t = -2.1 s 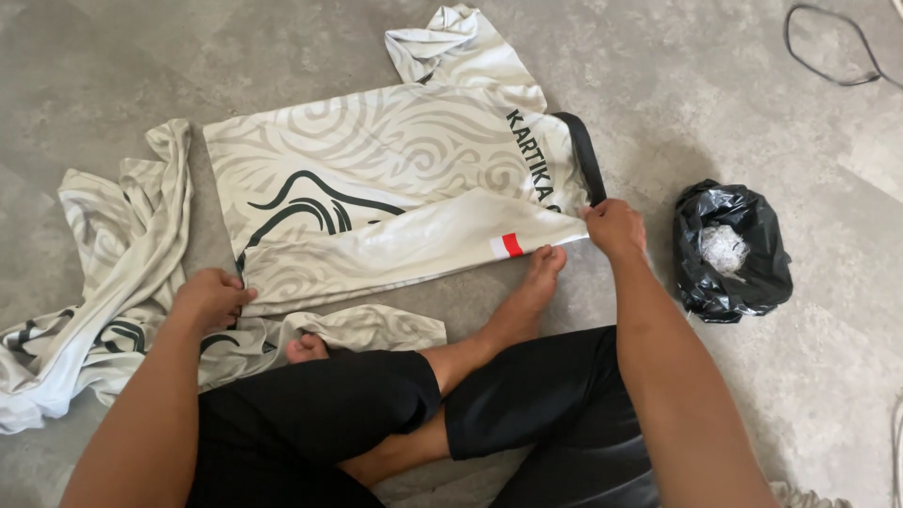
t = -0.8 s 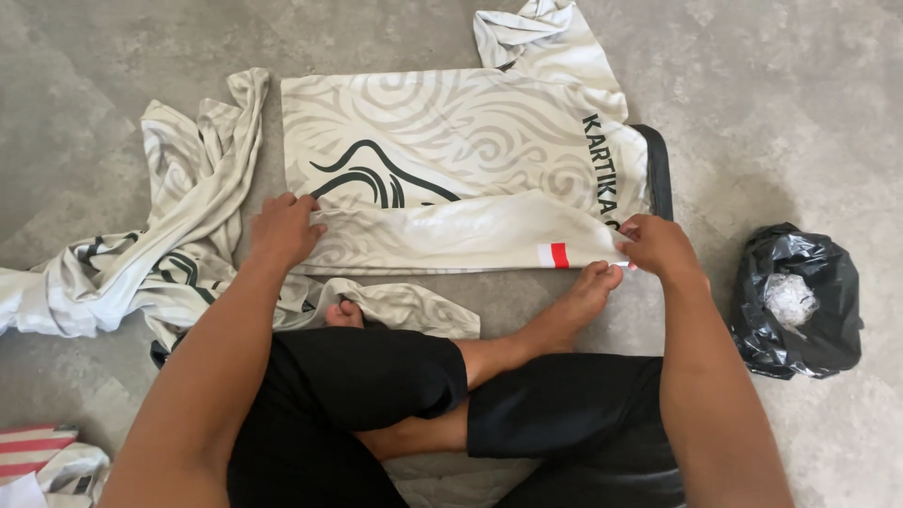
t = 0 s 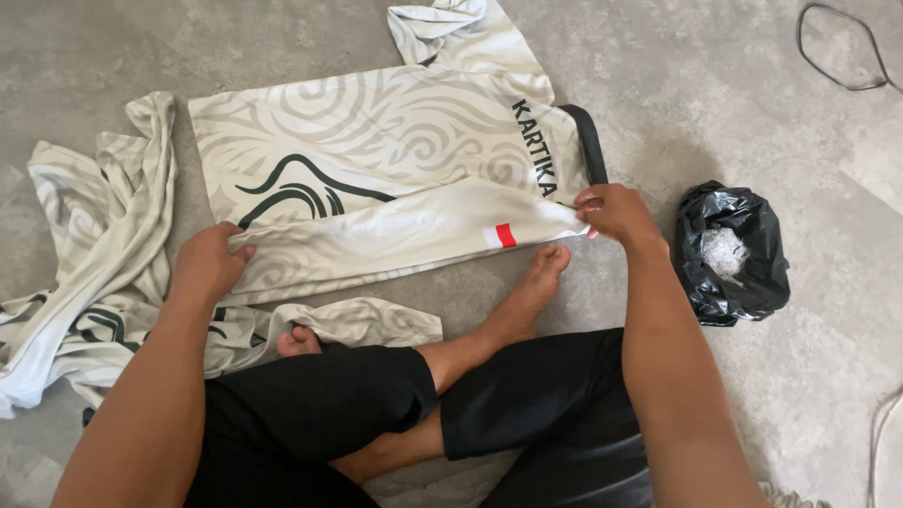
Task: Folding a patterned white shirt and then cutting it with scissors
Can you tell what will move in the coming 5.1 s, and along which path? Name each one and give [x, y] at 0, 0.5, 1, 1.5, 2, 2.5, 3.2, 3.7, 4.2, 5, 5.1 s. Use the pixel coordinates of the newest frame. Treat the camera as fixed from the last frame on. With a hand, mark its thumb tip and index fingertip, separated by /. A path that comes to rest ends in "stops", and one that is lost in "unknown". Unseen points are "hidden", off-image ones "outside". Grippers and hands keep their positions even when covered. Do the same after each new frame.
white patterned KARTIKA shirt: [399, 178] [395, 175] [400, 175] [412, 177] [429, 177] [417, 173] [421, 182] [427, 196] [427, 196] [424, 180] [424, 179]
left hand: [249, 247]/[240, 234] [237, 248]/[227, 235] [251, 274]/[220, 273] [246, 281]/[230, 284] [272, 296]/[249, 300] [250, 282]/[233, 281] [243, 291]/[232, 295] [245, 279]/[191, 250] [273, 172]/[256, 138] [230, 88]/[230, 95] [227, 90]/[226, 92]
right hand: [581, 221]/[575, 205] [571, 211]/[578, 196] [601, 215]/[612, 208] [605, 223]/[610, 221] [607, 224]/[621, 222] [594, 227]/[603, 239] [604, 245]/[616, 245] [616, 230]/[625, 226] [605, 135]/[602, 118] [572, 80]/[572, 79] [573, 78]/[580, 73]

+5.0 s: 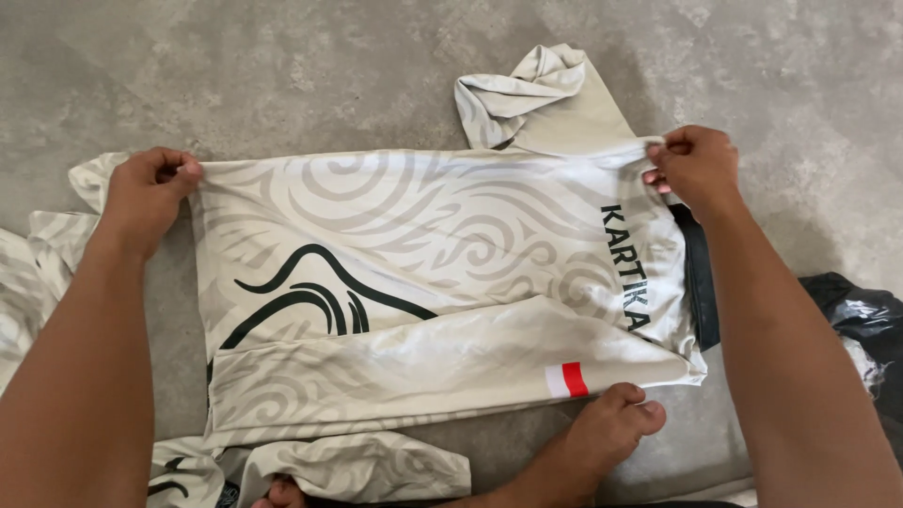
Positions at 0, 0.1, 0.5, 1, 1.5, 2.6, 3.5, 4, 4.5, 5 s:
white patterned KARTIKA shirt: [449, 282] [448, 281] [449, 283] [448, 282] [438, 284] [455, 326] [454, 336] stops
left hand: [197, 164]/[199, 171] [194, 166]/[193, 167] [192, 169]/[191, 161] [196, 170]/[202, 165] [199, 183]/[196, 172] [243, 321]/[240, 316] [224, 275]/[224, 261] [213, 298]/[220, 265] [215, 273]/[209, 260] [218, 273]/[217, 261]
right hand: [651, 152]/[651, 151] [651, 148]/[662, 142] [645, 158]/[649, 149] [651, 134]/[663, 124] [576, 89]/[585, 75] [612, 319]/[623, 304] [684, 272]/[687, 243] [685, 283]/[667, 256] [690, 275]/[690, 257] [696, 257]/[692, 239]

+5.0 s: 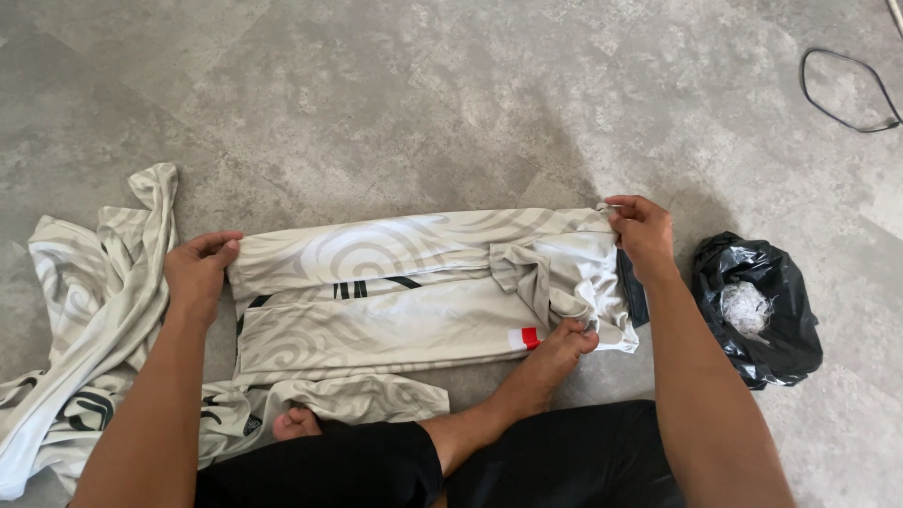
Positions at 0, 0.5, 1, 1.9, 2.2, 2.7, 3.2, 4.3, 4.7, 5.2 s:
left hand: [243, 243]/[242, 234] [244, 248]/[236, 235] [237, 243]/[230, 235] [235, 237]/[227, 236] [236, 236]/[211, 234] [303, 263]/[280, 225] unknown
right hand: [611, 216]/[608, 203] [606, 217]/[610, 201] [605, 205]/[603, 191] [606, 205]/[614, 202] [619, 188]/[626, 181] [549, 228]/[570, 199] [527, 229]/[559, 203] [475, 282]/[461, 271] [479, 339]/[467, 276] [527, 305]/[517, 268]

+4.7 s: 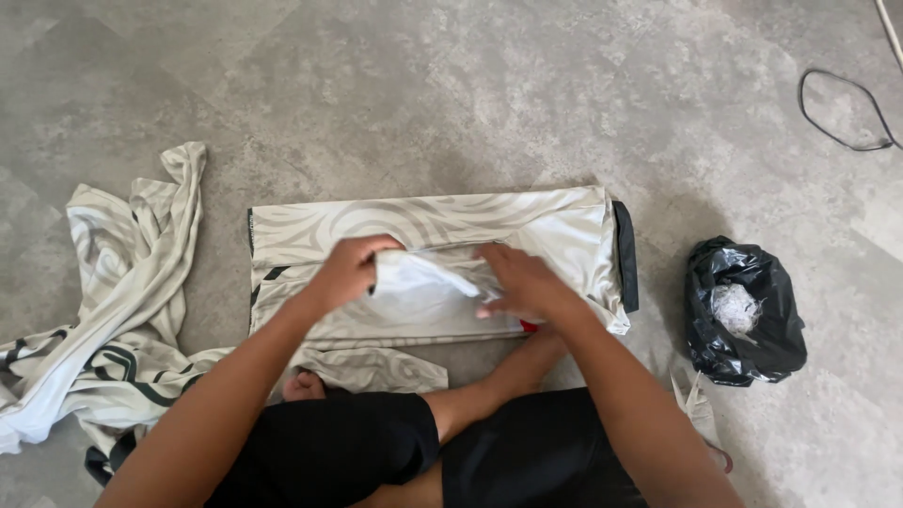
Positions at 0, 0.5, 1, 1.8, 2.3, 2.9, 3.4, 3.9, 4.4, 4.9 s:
left hand: [384, 276]/[403, 259] [311, 259]/[317, 245] [336, 307]/[353, 282] [305, 235]/[297, 216] [288, 241]/[270, 219] [253, 238]/[236, 217] [270, 238]/[246, 210] [275, 240]/[253, 212] [285, 236]/[262, 203] [325, 252]/[295, 215]
right hand: [483, 317]/[475, 259] [530, 290]/[522, 255] [553, 251]/[551, 246] [575, 238]/[571, 230] [579, 221]/[576, 197] [586, 217]/[593, 206] [589, 206]/[597, 208] [594, 202]/[606, 196] [584, 201]/[597, 183] [529, 215]/[558, 187]

